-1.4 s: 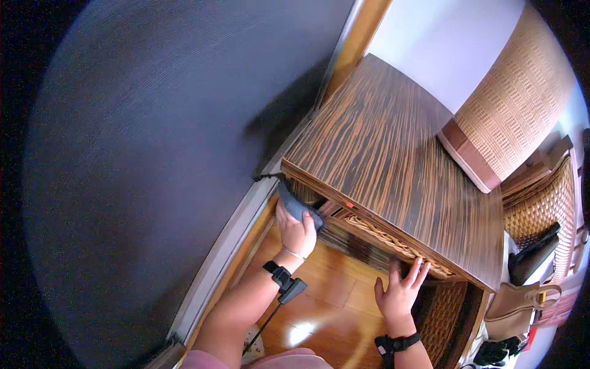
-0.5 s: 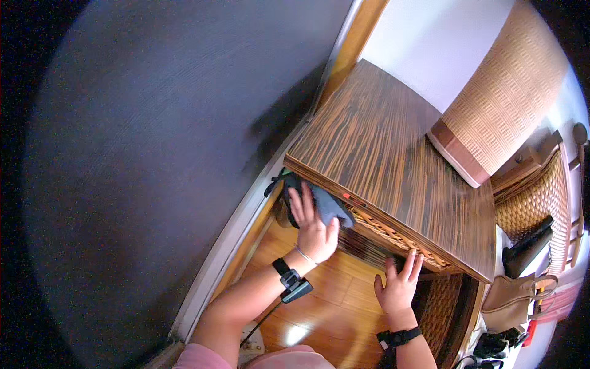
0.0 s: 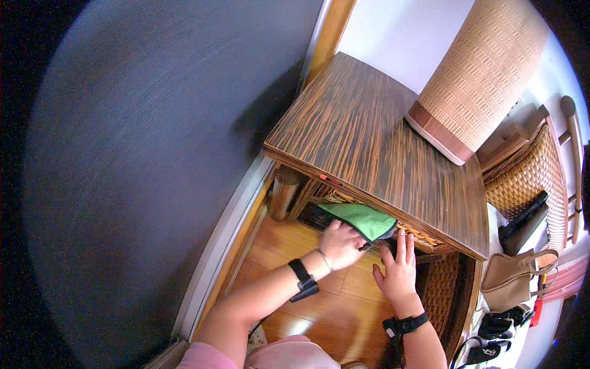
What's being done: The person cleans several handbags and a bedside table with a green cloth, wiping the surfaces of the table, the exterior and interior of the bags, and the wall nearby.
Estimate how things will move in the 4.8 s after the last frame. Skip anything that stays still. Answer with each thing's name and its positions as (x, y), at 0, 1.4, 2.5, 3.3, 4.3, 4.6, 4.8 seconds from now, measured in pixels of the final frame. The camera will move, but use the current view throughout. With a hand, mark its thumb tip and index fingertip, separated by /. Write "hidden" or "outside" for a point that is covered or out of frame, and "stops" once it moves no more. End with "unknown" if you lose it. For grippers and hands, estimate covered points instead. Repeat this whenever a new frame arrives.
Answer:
green and grey cleaning cloth: (358, 221) (411, 252) (405, 264) (412, 262) (461, 235) (458, 211) (458, 203)
left hand: (367, 244)/(374, 226) (344, 242)/(353, 215) (328, 241)/(341, 215) (360, 265)/(385, 247) (460, 251)/(468, 221) (458, 253)/(465, 224) (457, 254)/(463, 225)
right hand: (377, 266)/(383, 245) (391, 259)/(420, 251) (434, 258)/(439, 254) (425, 254)/(428, 258) (450, 249)/(453, 239) (451, 218)/(451, 213) (450, 214)/(447, 210)

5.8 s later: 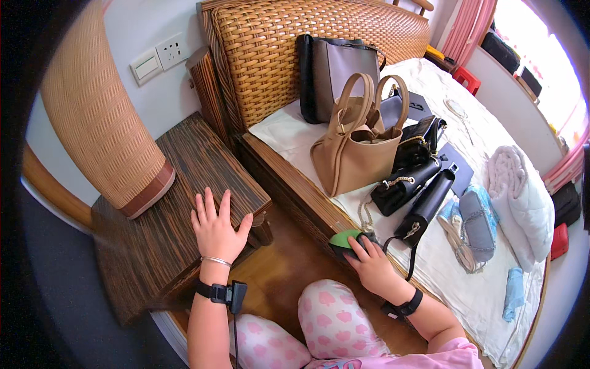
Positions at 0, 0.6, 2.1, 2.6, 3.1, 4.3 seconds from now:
green and grey cleaning cloth: (349, 243) (301, 192) (339, 234) (341, 235) (344, 240) (308, 198)
right hand: (358, 266)/(346, 254) (306, 215)/(304, 207) (347, 254)/(334, 241) (344, 256)/(338, 243) (349, 260)/(342, 250) (308, 219)/(305, 211)

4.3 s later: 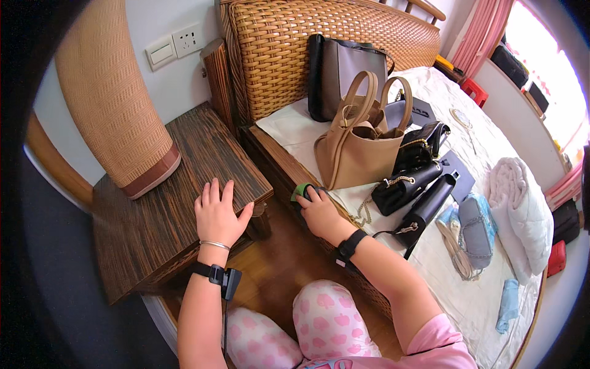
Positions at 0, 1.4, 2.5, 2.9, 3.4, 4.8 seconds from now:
green and grey cleaning cloth: (305, 194) (303, 239) (323, 236) (306, 188) (317, 207) (332, 221)
left hand: (245, 203)/(226, 181) (308, 229)/(321, 228) (336, 235)/(327, 226) (326, 196)/(330, 194) (332, 225)/(333, 210) (337, 249)/(340, 233)
right hand: (304, 215)/(301, 206) (337, 238)/(331, 212) (347, 236)/(338, 211) (340, 246)/(334, 214) (338, 247)/(334, 215) (338, 252)/(333, 223)

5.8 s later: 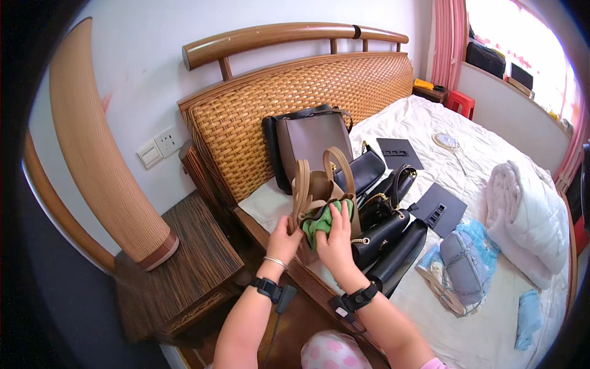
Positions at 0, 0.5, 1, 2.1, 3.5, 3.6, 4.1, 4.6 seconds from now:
green and grey cleaning cloth: (324, 221) (299, 250) (280, 269) (315, 260) (292, 292) (295, 282) (308, 238) (314, 239)
tan leather handbag: (323, 210) (285, 240) (287, 249) (284, 251) (286, 236) (285, 236) (278, 239) (300, 232)
left hand: (299, 227)/(291, 219) (272, 262)/(267, 251) (263, 267)/(262, 258) (263, 271)/(265, 262) (285, 266)/(265, 243) (287, 267)/(264, 244) (289, 274)/(267, 249) (290, 269)/(285, 252)
right hand: (323, 230)/(333, 206) (289, 258)/(299, 231) (268, 291)/(271, 262) (298, 268)/(317, 247) (295, 292)/(298, 276) (294, 292)/(295, 273) (295, 253)/(308, 227) (299, 260)/(309, 234)

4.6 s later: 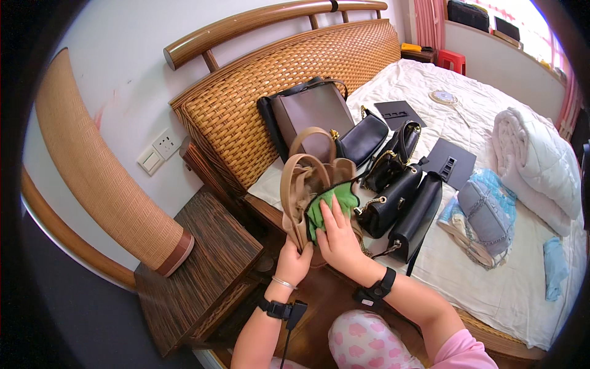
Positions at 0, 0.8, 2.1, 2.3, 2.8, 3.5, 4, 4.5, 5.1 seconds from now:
green and grey cleaning cloth: (331, 208) (334, 197) (332, 256) (334, 260) (346, 218) (332, 212) (330, 209) stops
tan leather handbag: (315, 205) (317, 217) (309, 220) (302, 218) (298, 218) (288, 214) (298, 204) (295, 222) (293, 224)
left hand: (311, 244)/(303, 227) (313, 251)/(306, 237) (274, 237)/(280, 228) (266, 231)/(271, 224) (310, 250)/(288, 235) (294, 234)/(277, 225) (300, 243)/(294, 230) (283, 248)/(277, 236) (298, 253)/(277, 242)
right hand: (320, 232)/(325, 203) (318, 217)/(328, 189) (338, 271)/(317, 257) (344, 278)/(335, 269) (350, 228)/(357, 211) (332, 220)/(340, 205) (317, 233)/(325, 200) (317, 240)/(315, 209) (317, 235)/(318, 209)

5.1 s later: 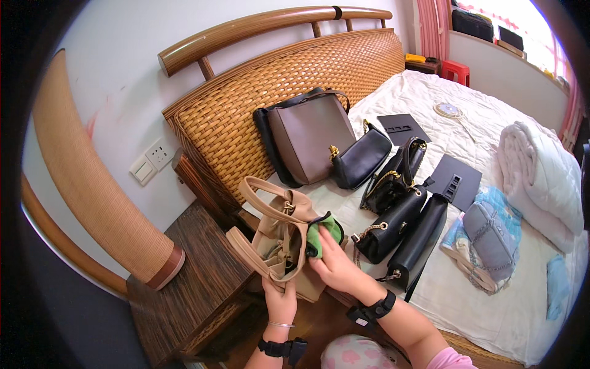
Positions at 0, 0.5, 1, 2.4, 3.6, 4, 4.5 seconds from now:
green and grey cleaning cloth: (324, 235) (319, 250) (336, 241) (305, 255) (314, 243) (311, 262) (295, 252)
tan leather handbag: (288, 245) (283, 241) (292, 240) (286, 232) (274, 239) (264, 248) (262, 240)
left hand: (292, 276)/(270, 263) (263, 264)/(252, 254) (262, 253)/(249, 239) (304, 265)/(297, 253) (311, 263)/(277, 251) (273, 273)/(262, 263) (295, 270)/(257, 256)
right hand: (311, 260)/(314, 232) (318, 265)/(312, 253) (323, 254)/(332, 228) (298, 283)/(299, 252) (315, 252)/(322, 223) (302, 274)/(304, 254) (293, 264)/(285, 247)

